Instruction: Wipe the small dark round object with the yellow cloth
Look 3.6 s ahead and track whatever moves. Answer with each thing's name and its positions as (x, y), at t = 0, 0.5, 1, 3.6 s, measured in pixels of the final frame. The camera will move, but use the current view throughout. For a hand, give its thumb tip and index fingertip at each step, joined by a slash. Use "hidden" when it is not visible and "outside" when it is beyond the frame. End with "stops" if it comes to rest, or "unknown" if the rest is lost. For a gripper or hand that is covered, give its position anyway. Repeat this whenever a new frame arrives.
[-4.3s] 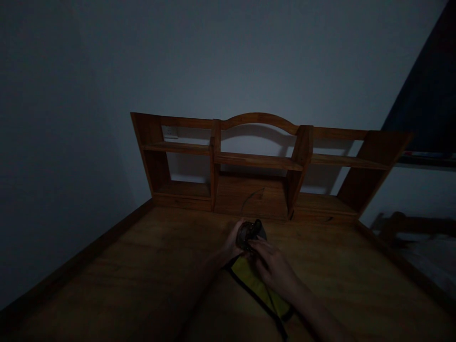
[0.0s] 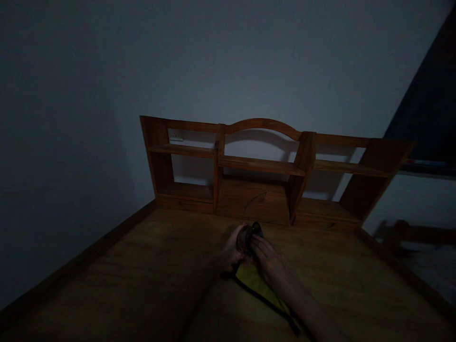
right hand: (263, 259)/(249, 243) (263, 260)/(247, 250) (266, 260)/(254, 255) (261, 264)/(258, 253)

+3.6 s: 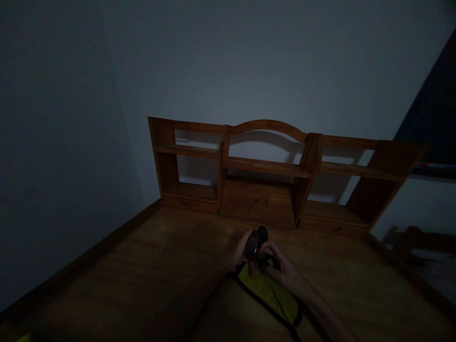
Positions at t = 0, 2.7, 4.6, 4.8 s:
right hand: (265, 267)/(262, 255) (268, 265)/(256, 250) (271, 267)/(252, 246) (271, 269)/(251, 247)

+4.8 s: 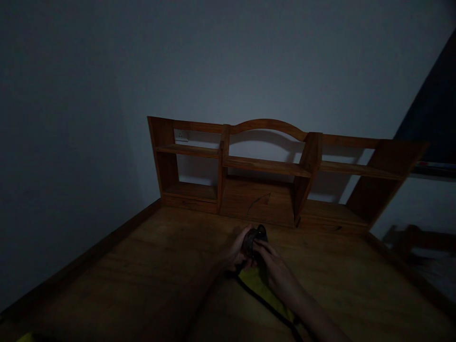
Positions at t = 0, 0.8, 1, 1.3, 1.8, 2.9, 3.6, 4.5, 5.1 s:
left hand: (249, 228)/(260, 252) (249, 227)/(263, 251) (249, 227)/(262, 251) (249, 227)/(260, 253) (249, 227)/(258, 252) (249, 227)/(261, 253) (251, 227)/(261, 257) (247, 225)/(257, 232) (251, 225)/(260, 233)
right hand: (271, 268)/(252, 247) (273, 267)/(254, 250) (273, 268)/(254, 250) (272, 268)/(253, 247) (270, 267)/(251, 246) (267, 264)/(255, 258) (264, 262)/(251, 252) (270, 248)/(267, 237) (273, 248)/(268, 233)

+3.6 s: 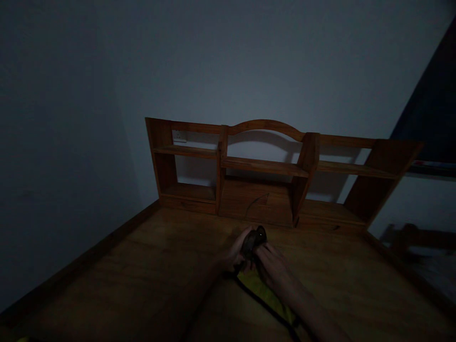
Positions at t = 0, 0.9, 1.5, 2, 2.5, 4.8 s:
left hand: (249, 227)/(259, 257) (245, 225)/(256, 232) (250, 226)/(259, 233) stops
right hand: (263, 262)/(249, 253) (268, 248)/(265, 237) (271, 248)/(266, 233) (272, 248)/(266, 233) (270, 249)/(268, 231) (264, 265)/(251, 244)

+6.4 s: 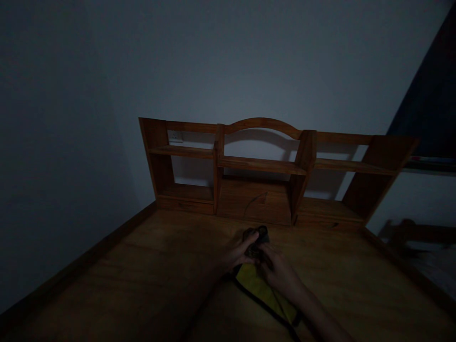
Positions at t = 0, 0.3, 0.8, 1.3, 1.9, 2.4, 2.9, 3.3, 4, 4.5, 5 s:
left hand: (256, 235)/(258, 233) (258, 241)/(255, 234) (267, 258)/(260, 227) (262, 251)/(255, 226) (264, 256)/(260, 227) (265, 256)/(263, 230) (265, 258)/(263, 231) (265, 259)/(263, 232) (265, 260)/(263, 232) stops
right hand: (264, 262)/(253, 249) (268, 260)/(258, 246) (272, 257)/(261, 244) (266, 259)/(258, 240) (262, 251)/(260, 247) (263, 251)/(260, 246) (262, 251)/(260, 246) (262, 251)/(260, 247) (263, 252)/(260, 247) (259, 257)/(258, 251) (259, 256)/(258, 250)

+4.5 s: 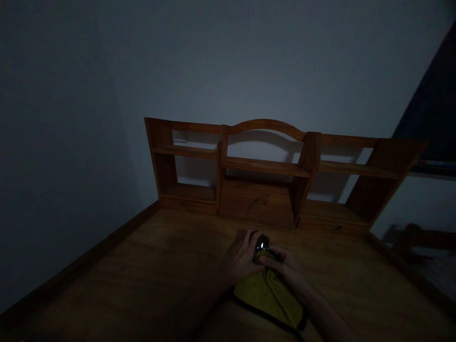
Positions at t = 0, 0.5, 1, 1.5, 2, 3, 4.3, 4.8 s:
small dark round shiny object: (261, 249) (261, 249) (261, 249) (261, 249) (262, 249) (261, 249) (257, 241) (257, 238)
left hand: (265, 265)/(264, 233) (266, 265)/(265, 234) (266, 265)/(264, 234) (265, 265)/(264, 234) (264, 266)/(264, 234) (266, 267)/(265, 235) (254, 249)/(261, 225) (255, 246)/(258, 222)
right hand: (262, 258)/(261, 252) (262, 258)/(261, 252) (262, 257)/(260, 251) (262, 257)/(260, 251) (263, 259)/(260, 249) (263, 258)/(263, 252) (263, 258)/(258, 246) (273, 254)/(265, 244)

